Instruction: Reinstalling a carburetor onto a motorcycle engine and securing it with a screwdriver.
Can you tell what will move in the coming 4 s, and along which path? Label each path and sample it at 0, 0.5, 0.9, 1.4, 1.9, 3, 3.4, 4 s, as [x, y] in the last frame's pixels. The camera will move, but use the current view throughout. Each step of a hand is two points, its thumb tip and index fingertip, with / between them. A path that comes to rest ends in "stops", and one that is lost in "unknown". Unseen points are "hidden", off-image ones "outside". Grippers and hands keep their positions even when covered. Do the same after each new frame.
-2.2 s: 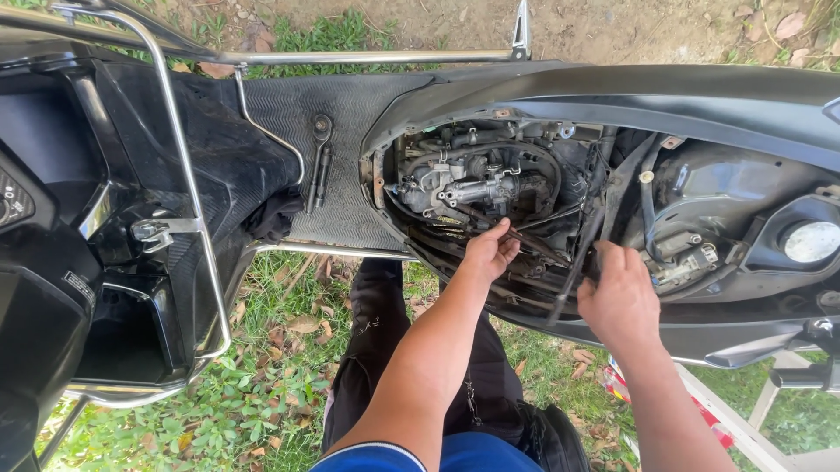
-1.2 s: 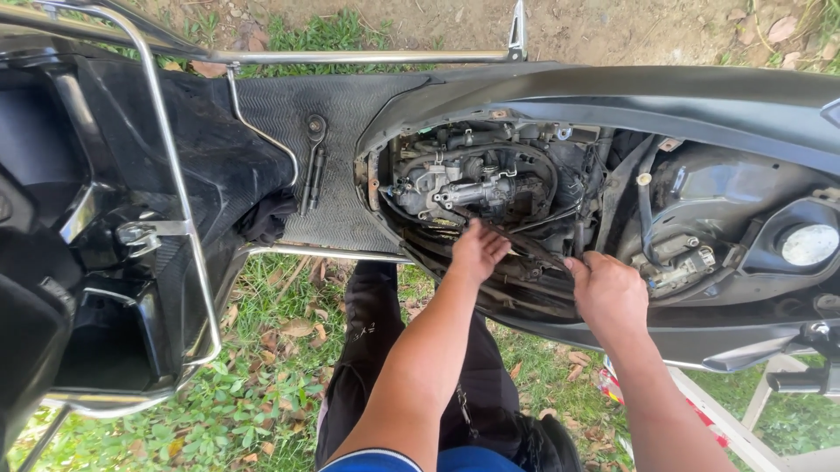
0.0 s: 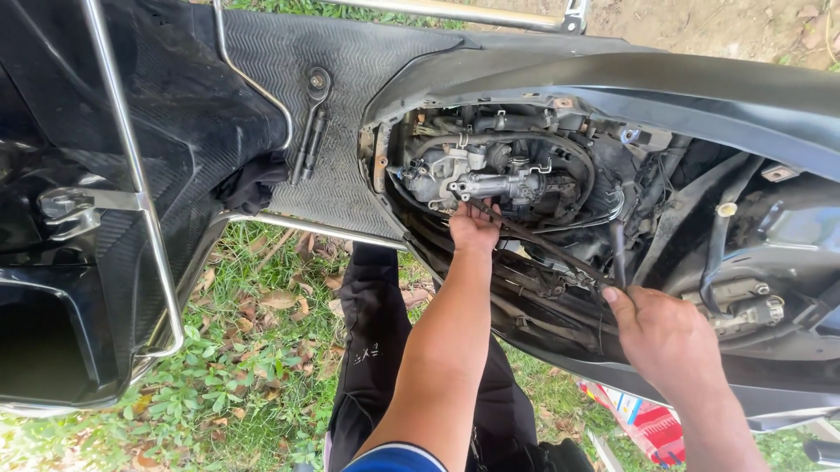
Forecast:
dark metal T-handle socket wrench: [562, 254] [556, 261] [566, 262] [558, 264] [555, 264] [555, 264] [548, 264] [556, 267]
left hand: [463, 207]/[471, 197] [530, 229]/[537, 227] [541, 218]/[547, 232] [528, 234]/[531, 229] [532, 226]/[533, 232] [525, 229]/[529, 227] stops
right hand: [610, 290]/[633, 328] [608, 297]/[586, 344] [612, 317]/[620, 273] [604, 304]/[625, 328] [597, 304]/[629, 327] [598, 329]/[624, 285] [596, 285]/[601, 341] [618, 296]/[590, 339]

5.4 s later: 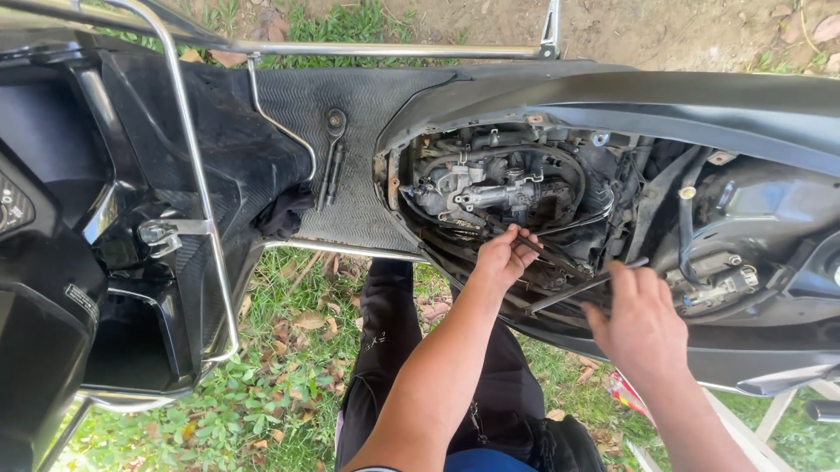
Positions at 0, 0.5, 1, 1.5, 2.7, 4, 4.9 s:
dark metal T-handle socket wrench: [550, 257] [543, 264] [547, 255] [552, 237] stops
left hand: [515, 224]/[520, 227] [514, 227]/[519, 231] [515, 226]/[522, 227] [525, 210]/[529, 210] [523, 204]/[530, 199] [533, 203]/[535, 203] [533, 209]/[536, 206]
right hand: [589, 310]/[611, 267] [589, 311]/[595, 265] [602, 297]/[623, 264] [606, 278]/[590, 256] [600, 244]/[592, 260] [592, 248]/[614, 254] [621, 235]/[617, 270]

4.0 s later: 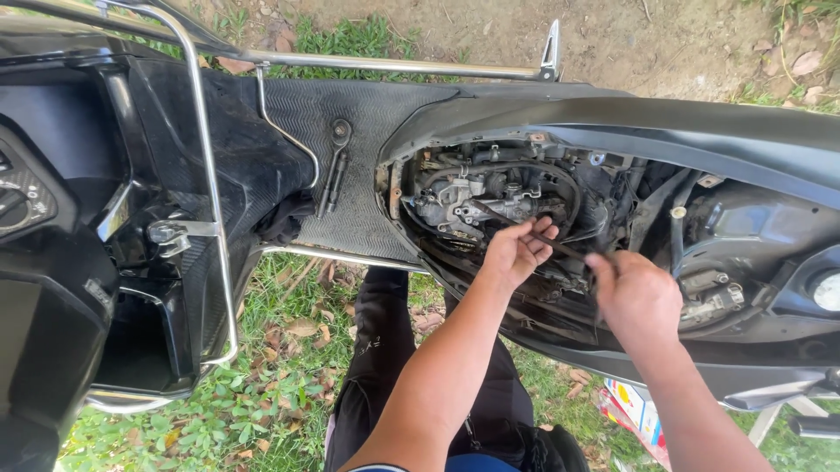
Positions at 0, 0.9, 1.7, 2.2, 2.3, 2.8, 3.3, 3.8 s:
right hand: [589, 264]/[610, 270] [618, 252]/[613, 285] [595, 249]/[608, 294] [590, 252]/[601, 280] [590, 252]/[595, 281] [599, 242]/[600, 266] [591, 274]/[598, 248] [601, 284]/[614, 241]

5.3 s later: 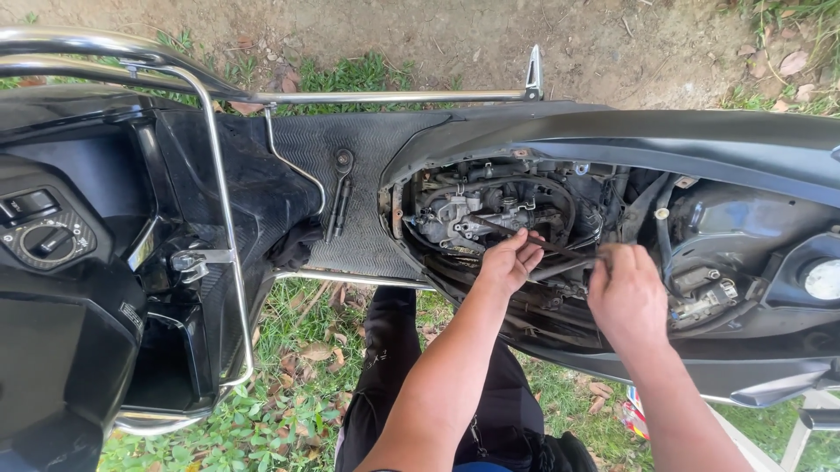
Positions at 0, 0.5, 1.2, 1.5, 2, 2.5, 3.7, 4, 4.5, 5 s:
dark metal T-handle socket wrench: [549, 246] [543, 247] [546, 246] [545, 251] [546, 249] [545, 254] [543, 253] [538, 246] [533, 246] [530, 246]
left hand: [527, 226]/[531, 232] [521, 223]/[526, 233] [525, 222]/[523, 236] [520, 226]/[525, 227] [525, 223]/[527, 237] [521, 226]/[526, 232] [522, 234]/[530, 235] [517, 230]/[525, 233] [519, 236]/[524, 243] [603, 285]/[594, 243]
right hand: [598, 265]/[600, 256] [573, 274]/[587, 264] [593, 279]/[590, 246] [573, 260]/[590, 272] [581, 280]/[602, 238] [574, 279]/[592, 254] [574, 281]/[568, 257] [564, 269]/[559, 257] [556, 254]/[563, 260] [564, 275]/[573, 273]

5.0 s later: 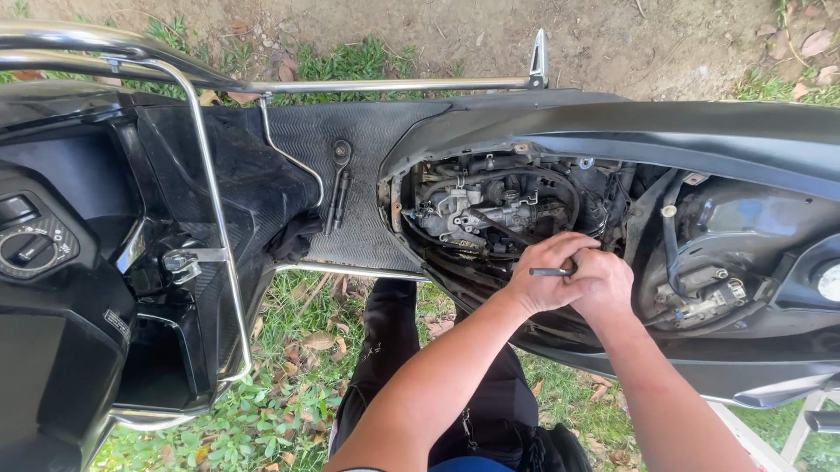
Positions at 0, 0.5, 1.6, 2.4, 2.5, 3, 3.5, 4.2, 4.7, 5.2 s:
dark metal T-handle socket wrench: [530, 243] [527, 240] [545, 287] [543, 288] [543, 287] [550, 282] [555, 271] [552, 289] [560, 281] [553, 278]
left hand: [604, 286]/[596, 242] [604, 254]/[600, 252] [590, 312]/[586, 276] [585, 311]/[582, 273] [584, 312]/[582, 271] [588, 306]/[585, 268] [532, 259]/[544, 262] [530, 254]/[535, 267] [537, 262]/[539, 267] [539, 250]/[543, 268]
right hand: [565, 271]/[575, 269] [567, 258]/[568, 268] [576, 300]/[572, 286] [569, 293]/[566, 281] [566, 292]/[566, 281] [569, 288]/[569, 278] [580, 269]/[563, 273] [563, 334]/[576, 300] [593, 289]/[603, 314] [570, 306]/[588, 299]

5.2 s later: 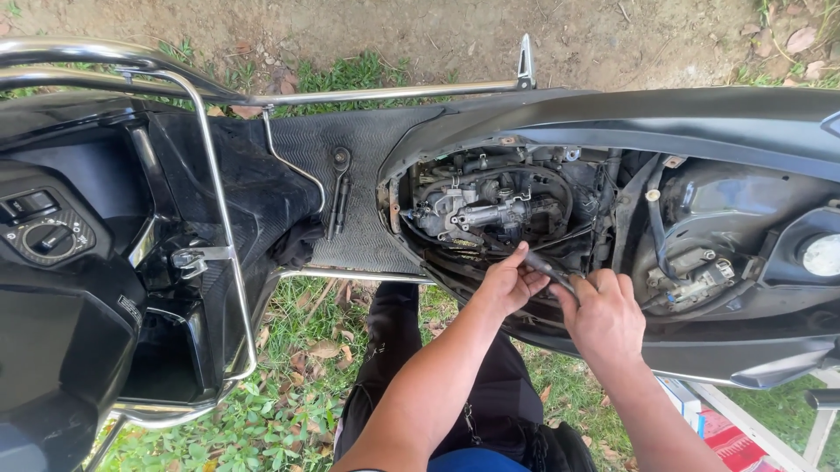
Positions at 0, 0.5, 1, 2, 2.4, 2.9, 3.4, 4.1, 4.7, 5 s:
right hand: [557, 289]/[574, 282] [582, 299]/[584, 262] [567, 282]/[577, 298] [579, 284]/[589, 270] [563, 284]/[580, 283] [573, 297]/[567, 260] [565, 287]/[579, 268] [568, 301]/[563, 285] [556, 279]/[554, 285] [559, 283]/[553, 288]

